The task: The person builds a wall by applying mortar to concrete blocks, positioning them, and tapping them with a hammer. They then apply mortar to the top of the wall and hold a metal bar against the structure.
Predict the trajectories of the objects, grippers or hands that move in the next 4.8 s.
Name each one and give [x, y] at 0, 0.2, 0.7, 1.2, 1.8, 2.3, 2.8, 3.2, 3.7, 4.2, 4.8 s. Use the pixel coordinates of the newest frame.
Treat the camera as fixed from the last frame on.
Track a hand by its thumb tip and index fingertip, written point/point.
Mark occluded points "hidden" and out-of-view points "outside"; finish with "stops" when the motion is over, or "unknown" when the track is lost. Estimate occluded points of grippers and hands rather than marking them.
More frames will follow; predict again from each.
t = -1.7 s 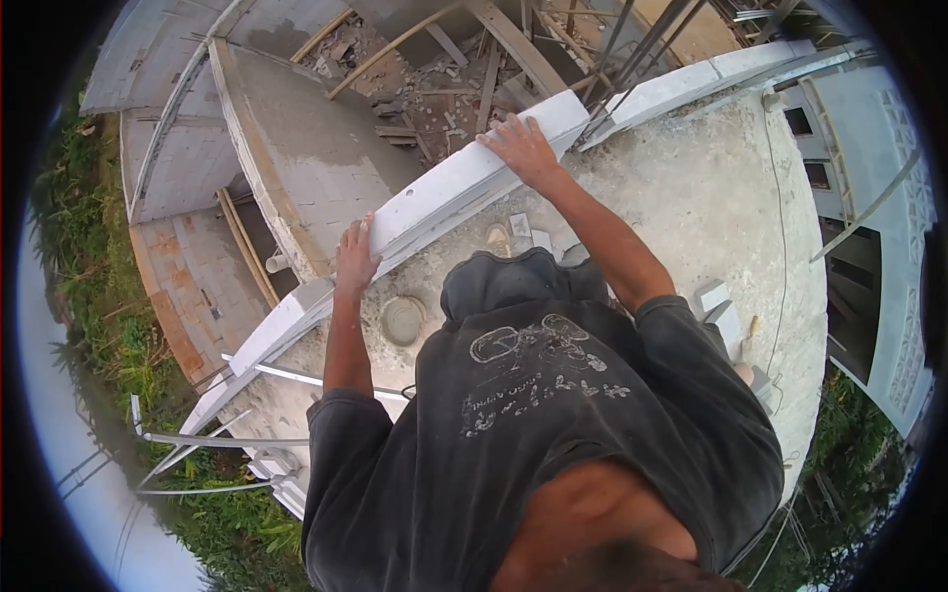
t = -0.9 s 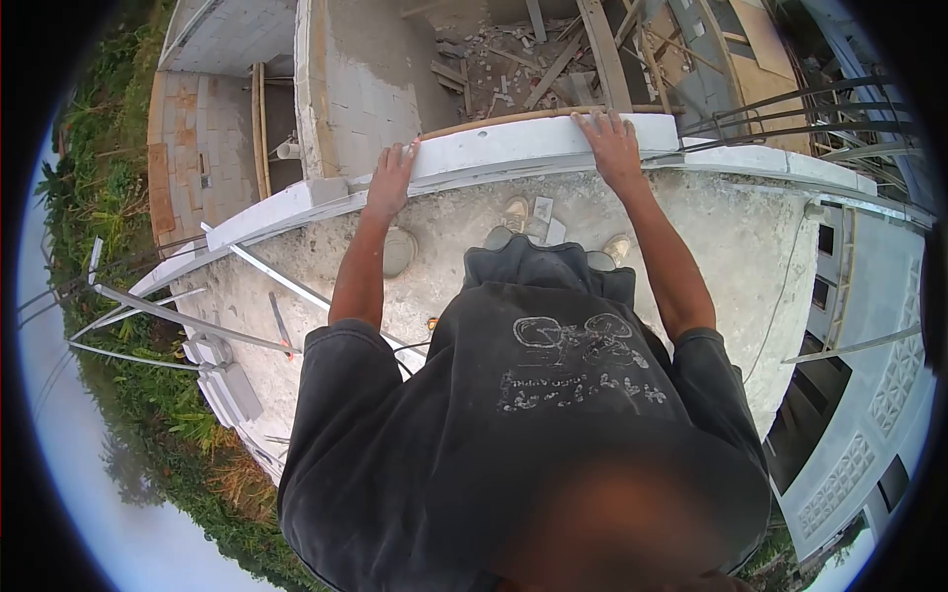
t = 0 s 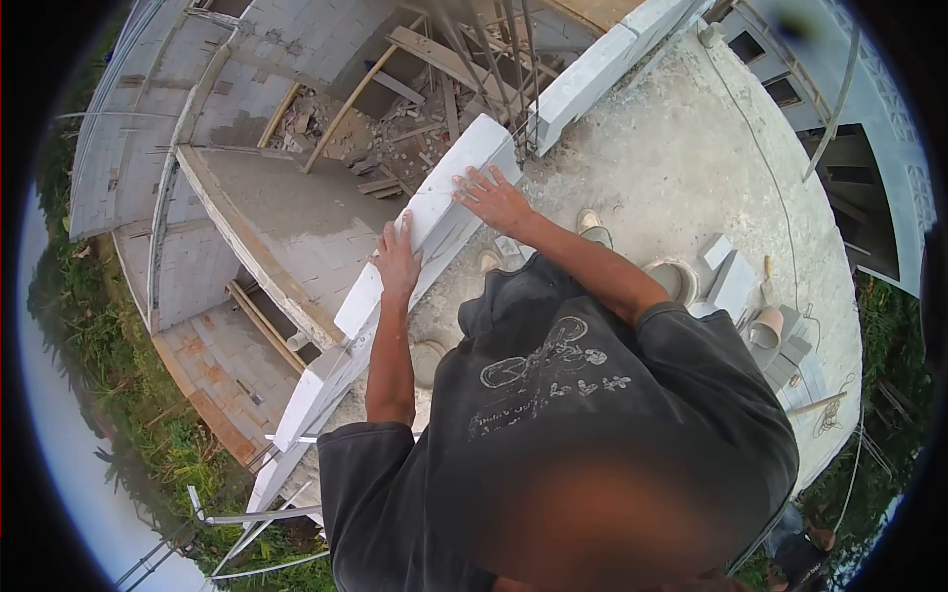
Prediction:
claw hammer with wooden handle: hidden hidden hidden [609, 364] [609, 364] [605, 343] [542, 376] [446, 344] [396, 269] [414, 268] [354, 284]
long white concrete block: [430, 216] [427, 217] [427, 227] [432, 230] [434, 236] [422, 221] [433, 235] [427, 234] [415, 235] [414, 236] [390, 265]
left hand: [422, 256]/[408, 213] [419, 255]/[408, 214] [413, 267]/[406, 227] [416, 268]/[408, 231] [400, 270]/[387, 245] [392, 260]/[382, 240] [398, 264]/[385, 240] [397, 268]/[381, 240] [399, 265]/[383, 237] [398, 265]/[382, 237] [366, 301]/[365, 276]
right hand: [476, 207]/[456, 193] [475, 208]/[455, 192] [552, 273]/[558, 242] [509, 421]/[511, 406] [576, 417]/[588, 404] [601, 354]/[608, 348] [534, 378]/[540, 373] [456, 360]/[468, 337] [416, 286]/[419, 259] [432, 284]/[437, 257] [374, 308]/[370, 281]

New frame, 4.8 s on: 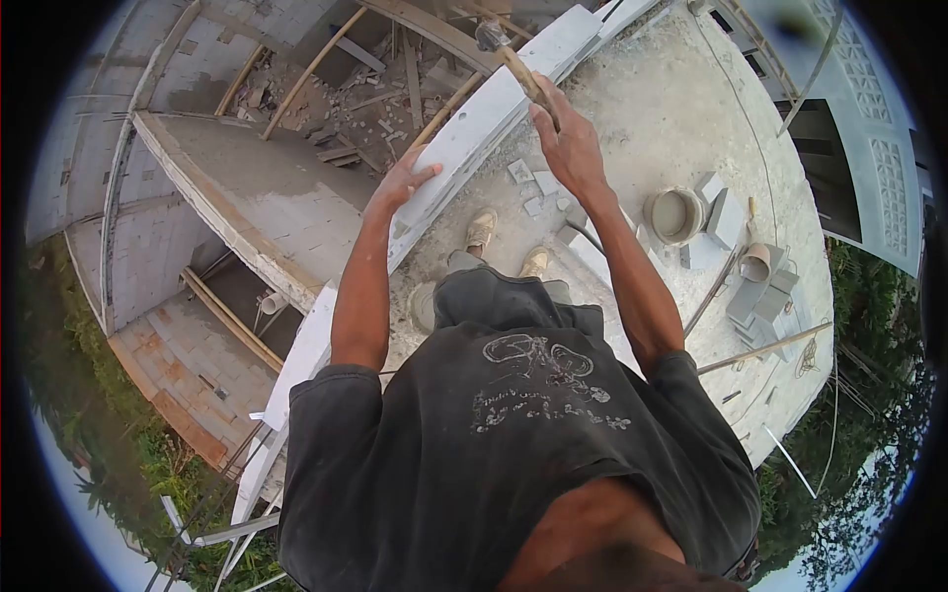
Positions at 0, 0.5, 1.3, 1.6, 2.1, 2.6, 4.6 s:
claw hammer with wooden handle: [521, 74] [492, 135] [480, 158] [478, 170] [494, 108] [626, 167] hidden
long white concrete block: [474, 126] [472, 120] [463, 130] [477, 117] [486, 100] [480, 98] [441, 130]
left hand: [440, 168]/[430, 146] [441, 174]/[423, 147] [421, 224]/[414, 173] [421, 225]/[414, 172] [458, 187]/[457, 135] [511, 128]/[490, 72] unknown
right hand: [535, 112]/[541, 76] [512, 170]/[508, 138] [500, 192]/[495, 159] [492, 203]/[491, 170] [517, 160]/[520, 122] [610, 195]/[614, 197] unknown

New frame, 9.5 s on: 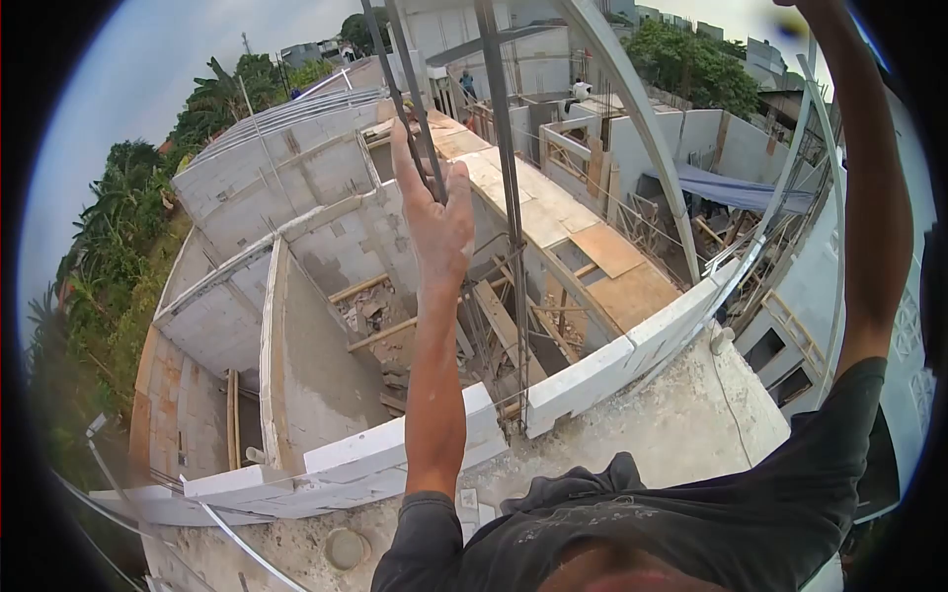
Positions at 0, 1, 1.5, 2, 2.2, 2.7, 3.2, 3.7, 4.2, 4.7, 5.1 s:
claw hammer with wooden handle: hidden hidden hidden hidden hidden hidden [743, 234] [677, 301] [642, 295] [661, 308] [664, 313]
left hand: [461, 162]/[391, 125] [450, 161]/[398, 117] [443, 156]/[394, 114] [443, 152]/[396, 112] [438, 149]/[391, 108] [438, 151]/[391, 114] [458, 199]/[409, 168] [455, 218]/[410, 195] [459, 226]/[418, 202] [464, 224]/[414, 207] [463, 224]/[405, 220]

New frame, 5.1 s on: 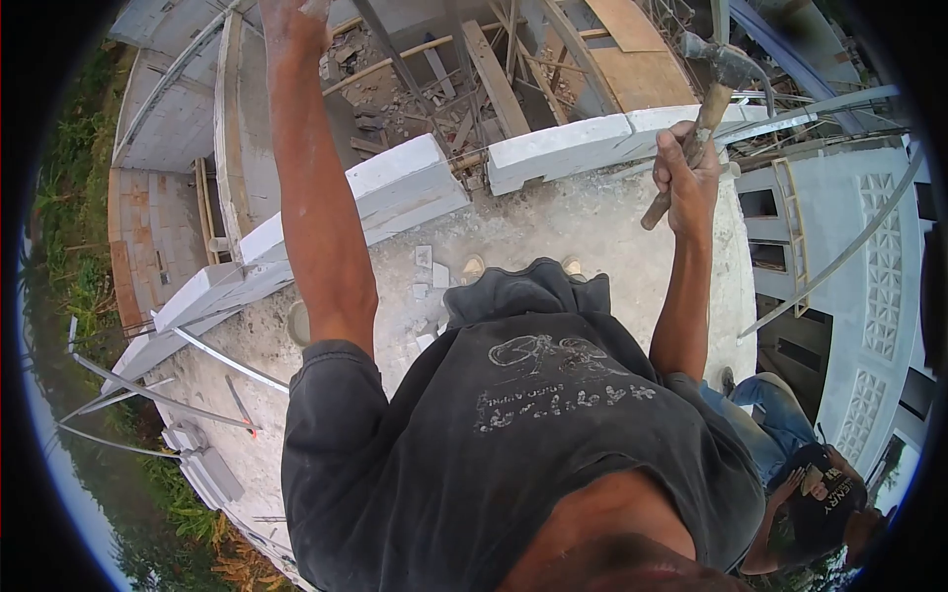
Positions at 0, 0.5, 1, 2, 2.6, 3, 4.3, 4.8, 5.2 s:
claw hammer with wooden handle: [705, 121] [661, 201] [600, 287] [608, 296] [615, 278] [607, 287] [489, 68] stops
left hand: outside [370, 194]/[350, 190] [464, 295]/[461, 300] outside outside outside outside outside outside
right hand: [662, 133]/[667, 135] [637, 218]/[643, 221] [595, 302]/[588, 309] [603, 316]/[594, 321] [597, 324]/[596, 328] [602, 319]/[605, 322] [455, 27]/[464, 13] [451, 37]/[461, 19] [456, 28]/[451, 14]

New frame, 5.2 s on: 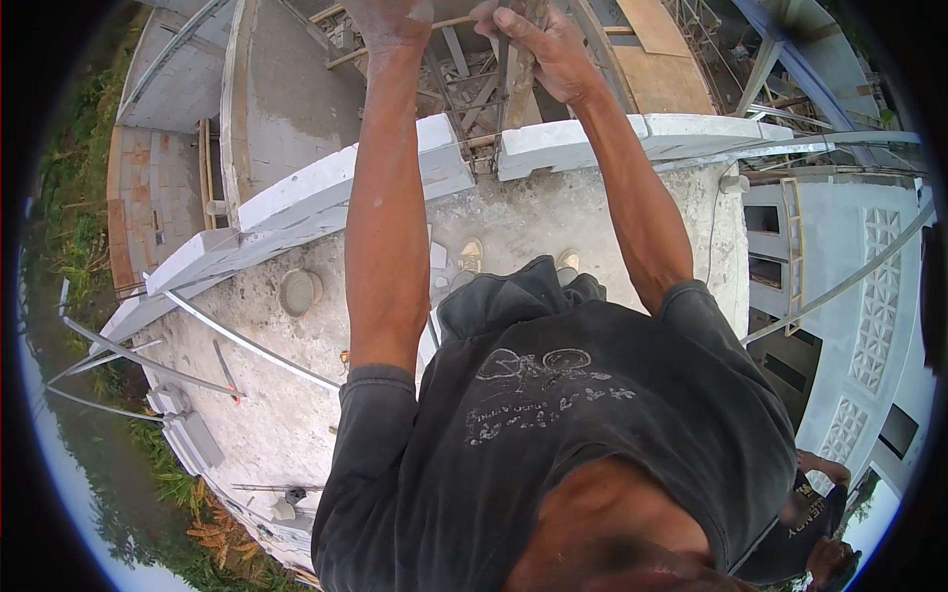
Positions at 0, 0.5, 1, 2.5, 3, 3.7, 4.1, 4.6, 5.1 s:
claw hammer with wooden handle: [521, 62] [539, 46] [634, 98] [576, 331] [547, 359] [472, 368] [428, 372] [431, 362] [415, 361]
right hand: [496, 11]/outside [505, 15]/outside [606, 116]/[608, 89] [566, 337]/[561, 344] [526, 361]/[522, 363] [425, 359]/[415, 358] [415, 369]/[405, 366] [409, 360]/[400, 359] [395, 369]/[387, 365]

